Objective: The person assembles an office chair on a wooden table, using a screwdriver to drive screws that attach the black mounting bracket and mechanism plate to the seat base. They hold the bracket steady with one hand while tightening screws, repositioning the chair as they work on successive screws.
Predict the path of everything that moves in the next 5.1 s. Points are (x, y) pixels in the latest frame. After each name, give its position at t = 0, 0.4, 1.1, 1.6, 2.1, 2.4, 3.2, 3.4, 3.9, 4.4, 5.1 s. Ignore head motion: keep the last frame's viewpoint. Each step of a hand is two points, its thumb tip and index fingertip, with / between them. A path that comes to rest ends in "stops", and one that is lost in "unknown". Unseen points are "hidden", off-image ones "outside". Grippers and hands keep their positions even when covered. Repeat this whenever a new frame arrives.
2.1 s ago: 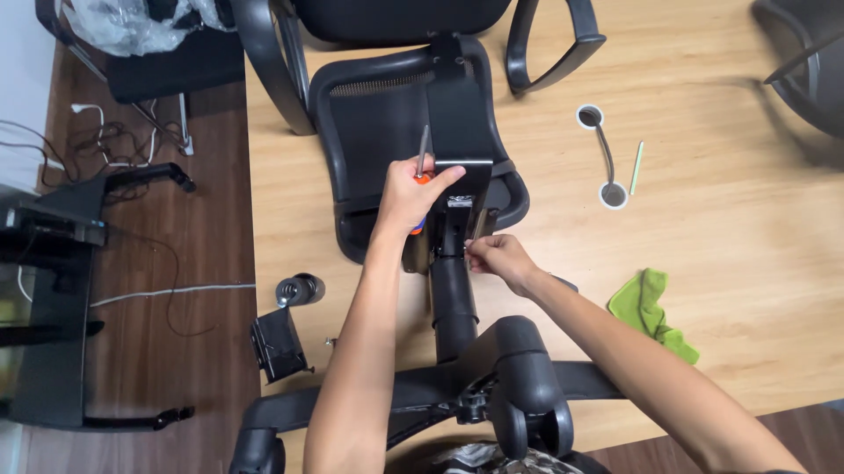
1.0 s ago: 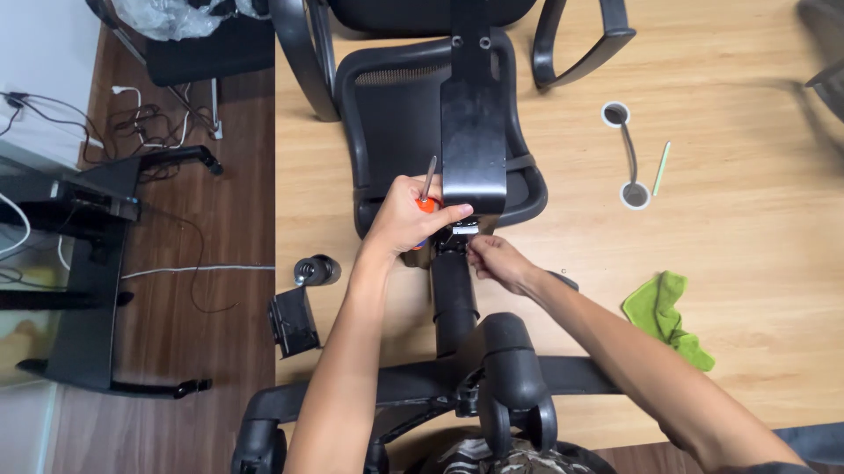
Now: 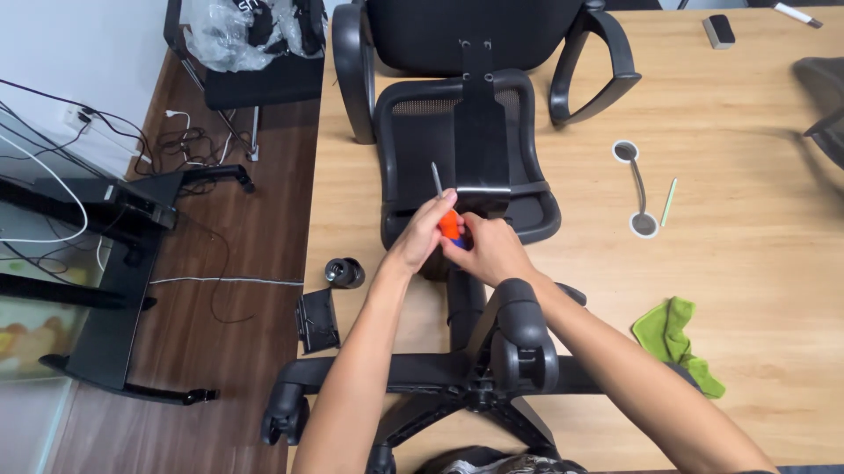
orange and blue screwdriver: (448, 224) (529, 272) (530, 217) (507, 231) (532, 210) (524, 214) (519, 227) (531, 222) (516, 226) (532, 215) (494, 231)
black bent metal bracket: (481, 145) (490, 153) (470, 146) (470, 137) (467, 137) (474, 132) (470, 132) (474, 131) (469, 127) (470, 129) (464, 135)
left hand: (451, 191)/(459, 210) (474, 202)/(474, 219) (477, 178)/(485, 180) (474, 165)/(481, 169) (475, 165)/(479, 163) (481, 163)/(486, 160) (478, 162)/(483, 161) (480, 161)/(486, 161) (479, 158)/(485, 160) (479, 158)/(484, 159) (468, 146)/(464, 157)
right hand: (442, 244)/(462, 231) (522, 292)/(529, 284) (511, 232)/(516, 217) (490, 243)/(498, 232) (511, 217)/(528, 210) (506, 225)/(517, 216) (503, 238)/(518, 231) (513, 234)/(530, 227) (496, 242)/(509, 231) (512, 228)/(526, 220) (477, 226)/(479, 229)

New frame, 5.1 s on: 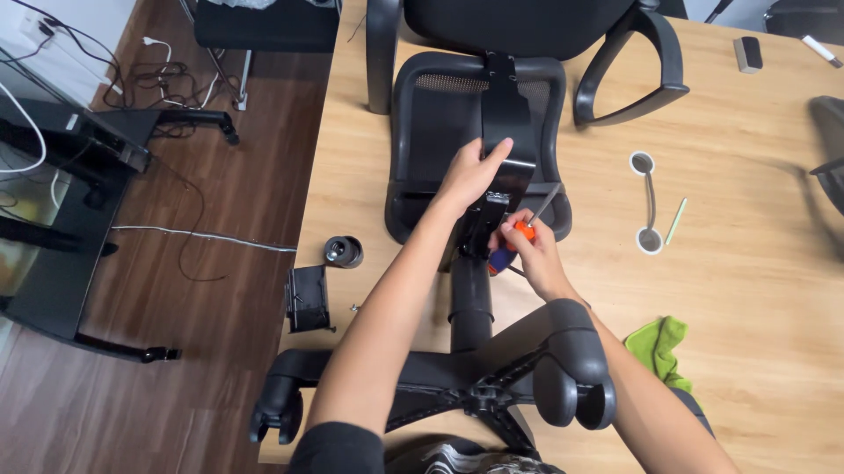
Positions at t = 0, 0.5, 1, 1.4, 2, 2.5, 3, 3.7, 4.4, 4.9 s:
orange and blue screwdriver: (522, 232) (494, 212) (420, 236) (418, 235) (423, 235) (421, 236) (418, 232) (474, 138) stops
left hand: (510, 141)/(499, 151) (475, 238)/(474, 207) (394, 248)/(408, 229) (419, 256)/(405, 233) (424, 254)/(410, 232) (421, 256)/(411, 233) (419, 251)/(409, 229) (515, 161)/(490, 161) (500, 158)/(477, 166) (498, 160)/(478, 165)
right hand: (506, 225)/(507, 228) (499, 211)/(489, 202) (535, 164)/(543, 151) (529, 138)/(515, 146) (539, 146)/(525, 153) (529, 134)/(513, 145) (538, 152)/(523, 167) (531, 162)/(510, 169) (488, 238)/(483, 247) (489, 238)/(479, 252)

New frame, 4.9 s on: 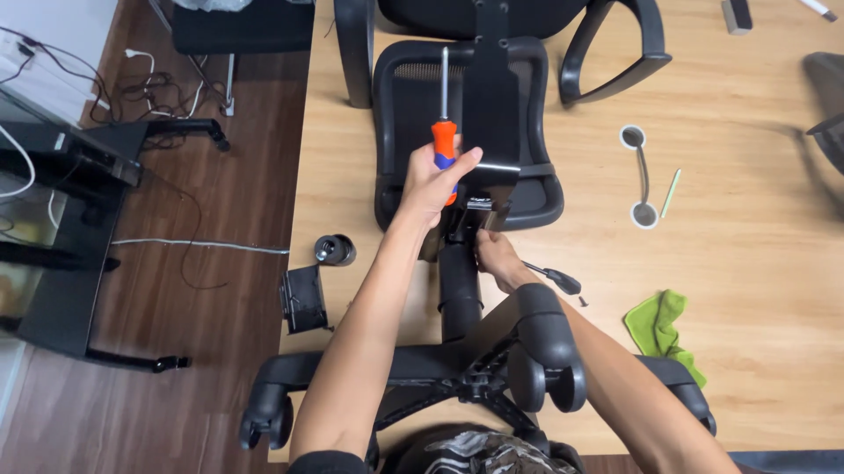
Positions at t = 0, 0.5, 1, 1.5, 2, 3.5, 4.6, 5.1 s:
orange and blue screwdriver: (444, 136) (438, 141) (438, 142) (444, 158) (441, 165) (386, 234) (390, 230) (394, 231)
black bent metal bracket: (491, 116) (486, 122) (485, 123) (490, 133) (483, 137) (503, 115) (507, 115) (501, 113)
left hand: (477, 152)/(457, 159) (473, 154)/(463, 146) (470, 156)/(458, 149) (474, 179)/(457, 178) (468, 185)/(460, 164) (373, 223)/(392, 228) (385, 213)/(395, 221) (391, 213)/(399, 222)
right hand: (479, 230)/(471, 244) (474, 232)/(474, 244) (474, 235)/(469, 247) (475, 236)/(471, 253) (513, 187)/(502, 201) (520, 131)/(506, 131) (522, 129)/(512, 137) (519, 125)/(504, 130)

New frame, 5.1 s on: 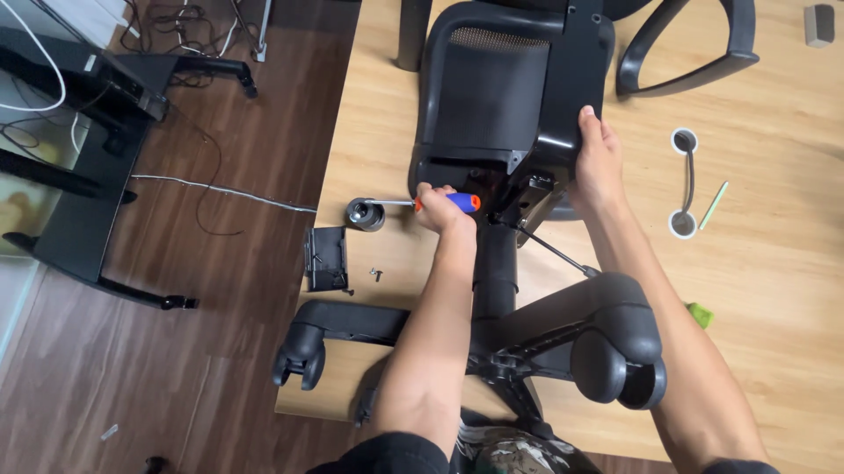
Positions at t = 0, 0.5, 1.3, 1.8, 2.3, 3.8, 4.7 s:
orange and blue screwdriver: (427, 203) (416, 208) (434, 199) (425, 206) (422, 203) (474, 157) (499, 190)
black bent metal bracket: (571, 92) (558, 86) (552, 89) (536, 84) (530, 83) (510, 103) (553, 117)
black wheeled chair base with mechanism: (493, 313) (488, 312) (490, 309) (486, 311) (483, 312) (477, 333) (472, 338)
left hand: (427, 183)/(435, 194) (411, 191)/(421, 194) (435, 176)/(444, 191) (427, 186)/(439, 196) (423, 182)/(430, 195) (510, 152)/(498, 161) (536, 184)/(507, 196)
right hand: (589, 108)/(570, 112) (577, 103)/(564, 115) (570, 105)/(556, 113) (554, 100)/(546, 120) (549, 100)/(542, 120) (548, 134)/(537, 158) (496, 219)/(487, 242)

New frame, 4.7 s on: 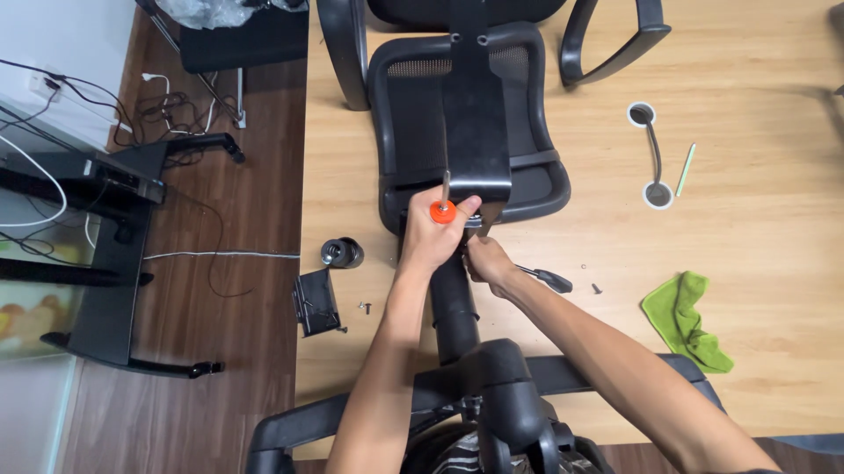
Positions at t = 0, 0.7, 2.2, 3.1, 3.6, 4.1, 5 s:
orange and blue screwdriver: (443, 211) (456, 210) (433, 216) (373, 219) (364, 217) (412, 230) (441, 250)
black bent metal bracket: (476, 132) (500, 132) (470, 140) (380, 132) (370, 131) (452, 149) (491, 185)
black wheeled chair base with mechanism: (459, 353) (481, 350) (467, 336) (463, 341) (459, 340) (453, 339) (465, 346)
left hand: (476, 197)/(452, 215) (493, 198)/(454, 219) (467, 203)/(460, 207) (372, 182)/(380, 191) (363, 180)/(373, 186) (441, 209)/(440, 206) (482, 260)/(478, 244)
right hand: (470, 229)/(465, 253) (499, 225)/(497, 247) (490, 229)/(490, 247) (472, 226)/(470, 244) (458, 227)/(466, 241) (474, 227)/(471, 241) (494, 233)/(489, 247)

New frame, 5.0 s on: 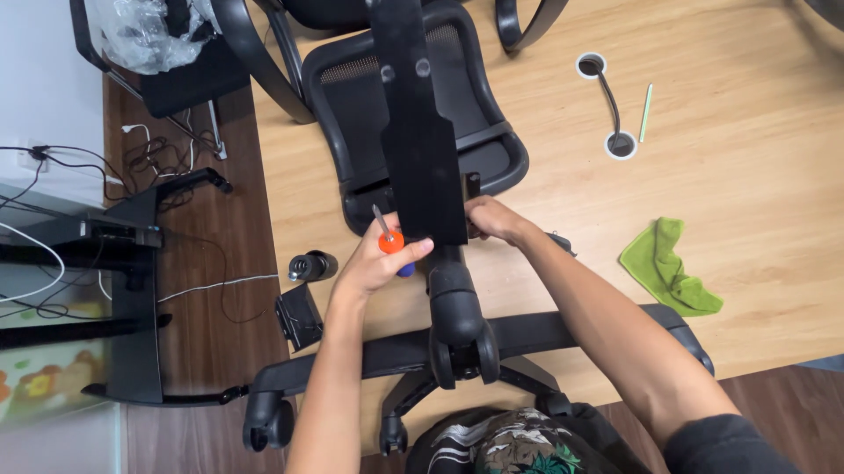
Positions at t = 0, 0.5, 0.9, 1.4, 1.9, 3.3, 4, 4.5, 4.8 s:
orange and blue screwdriver: (390, 241) (390, 266) (380, 192) (378, 168) (385, 154) (392, 186) (381, 228) (394, 274) (397, 302)
black bent metal bracket: (423, 171) (419, 195) (415, 135) (412, 115) (412, 112) (415, 121) (416, 161) (436, 213) (439, 249)
left hand: (429, 243)/(427, 228) (429, 268)/(429, 259) (417, 184)/(418, 161) (408, 149)/(401, 158) (407, 132)/(400, 153) (419, 166)/(399, 157) (417, 217)/(419, 191) (434, 278)/(425, 271) (434, 316)/(430, 306)
right hand: (461, 213)/(459, 228) (454, 210)/(450, 221) (452, 212)/(458, 229) (457, 210)/(454, 222) (449, 220)/(449, 238) (450, 217)/(450, 232) (445, 221)/(451, 234) (459, 218)/(450, 226) (458, 221)/(451, 233)

